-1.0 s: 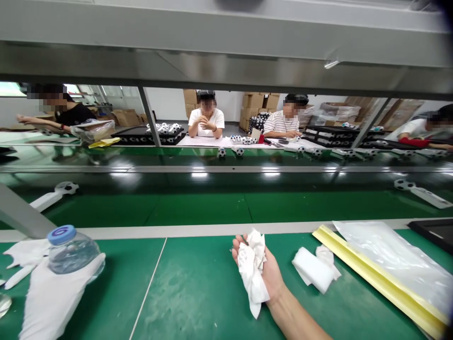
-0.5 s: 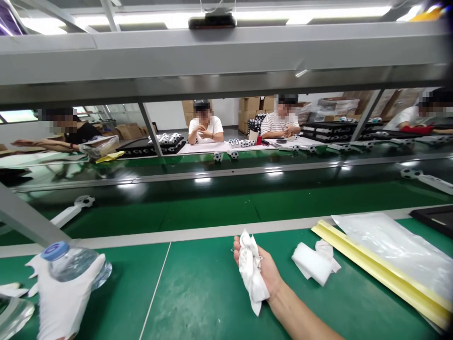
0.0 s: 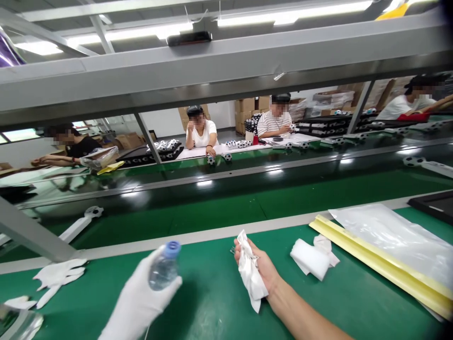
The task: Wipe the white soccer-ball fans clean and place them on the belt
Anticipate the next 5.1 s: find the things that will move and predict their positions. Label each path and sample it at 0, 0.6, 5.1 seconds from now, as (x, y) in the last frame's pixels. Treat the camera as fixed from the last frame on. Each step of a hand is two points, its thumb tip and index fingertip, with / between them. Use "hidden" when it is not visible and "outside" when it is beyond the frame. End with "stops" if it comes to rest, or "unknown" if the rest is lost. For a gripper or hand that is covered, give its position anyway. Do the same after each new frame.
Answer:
white wiping cloth: (250, 269) (248, 273) (222, 253)
clear bottle with blue cap: (164, 267) (226, 280) (62, 294)
white soccer-ball fan: (80, 225) (80, 225) (214, 277)
left hand: (184, 281)/(176, 251) (213, 296)/(224, 272) (240, 293)/(235, 291)
right hand: (242, 242)/(239, 238) (242, 240)/(233, 241) (218, 241)/(213, 242)

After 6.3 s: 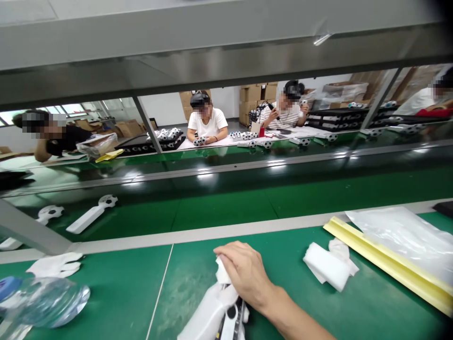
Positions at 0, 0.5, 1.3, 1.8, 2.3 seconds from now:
white wiping cloth: (222, 270) (252, 252) (231, 236) (216, 264) (222, 254)
right hand: (224, 256)/(212, 254) (248, 228)/(249, 223) (236, 230)/(234, 228) (223, 256)/(214, 248) (229, 245)/(217, 238)

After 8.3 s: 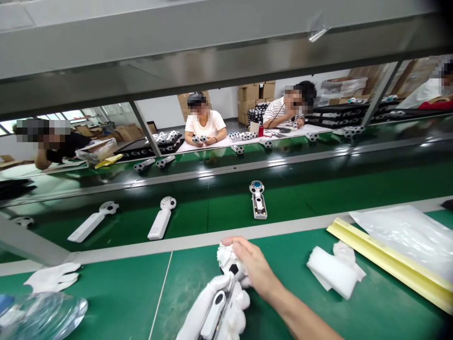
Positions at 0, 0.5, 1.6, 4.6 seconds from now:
white wiping cloth: (226, 256) (233, 253) (248, 243) (239, 257)
white soccer-ball fan: (223, 297) (215, 288) (230, 288) (275, 190)
white soccer-ball fan: (162, 218) (162, 218) (162, 218) (248, 292)
left hand: (224, 275)/(238, 279) (228, 273)/(238, 279) (247, 276)/(243, 268) (260, 308)/(253, 302)
right hand: (235, 245)/(224, 247) (244, 249)/(234, 242) (249, 231)/(246, 235) (234, 250)/(225, 252)

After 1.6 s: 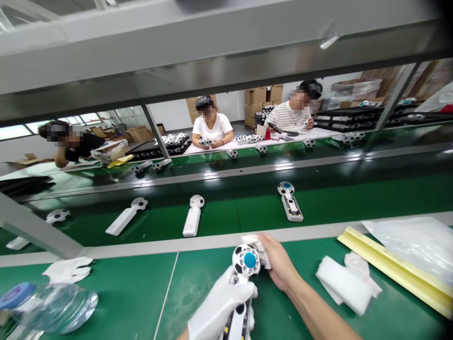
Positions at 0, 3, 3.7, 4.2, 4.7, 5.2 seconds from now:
white wiping cloth: (256, 247) (247, 261) (242, 252) (267, 251) (269, 254) hidden
white soccer-ball fan: (241, 291) (287, 196) stops
white soccer-ball fan: (193, 215) (255, 295) (243, 301) (244, 292) (246, 291) (262, 326)
left hand: (256, 281)/(251, 272) (268, 316)/(261, 308) (245, 285)/(256, 295) (251, 288)/(260, 298) (253, 282)/(264, 297) (255, 287)/(262, 295)
right hand: (258, 235)/(254, 239) (242, 254)/(233, 255) (247, 244)/(236, 239) (270, 231)/(261, 225) (263, 235)/(260, 232) (245, 256)/(233, 252)

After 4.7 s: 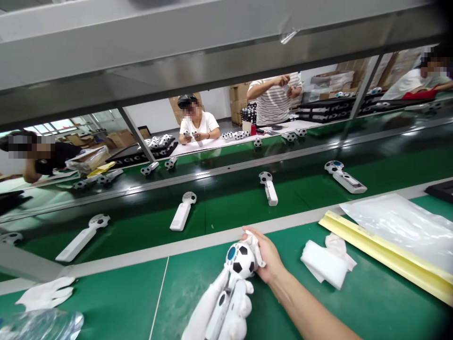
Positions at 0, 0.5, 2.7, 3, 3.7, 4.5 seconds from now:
white wiping cloth: (254, 247) hidden hidden (248, 265) (235, 262) (237, 255)
white soccer-ball fan: (229, 288) (245, 318) (249, 200) stops
white soccer-ball fan: (183, 212) (183, 212) hidden hidden (230, 304) (246, 302)
right hand: (248, 231)/(246, 227) (229, 253)/(218, 251) (228, 258)/(216, 249) (230, 254)/(222, 258) (234, 247)/(224, 241) (234, 244)/(228, 243)

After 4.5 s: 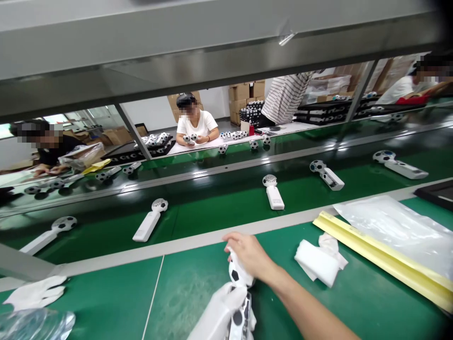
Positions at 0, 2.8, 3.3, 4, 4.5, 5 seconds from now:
white wiping cloth: (232, 254) (241, 277) (233, 277) (224, 322) (217, 279) (230, 277)
white soccer-ball fan: (240, 300) (226, 207) (239, 203) stops
white soccer-ball fan: (150, 221) (150, 221) (208, 226) hidden hidden (206, 331)
left hand: (240, 285)/(250, 297) (229, 198)/(229, 205) (209, 212)/(207, 214) unknown
right hand: (230, 244)/(224, 243) (241, 257)/(235, 263) (228, 273)/(233, 275) (218, 290)/(207, 291) (214, 269)/(207, 270) (213, 266)/(209, 272)

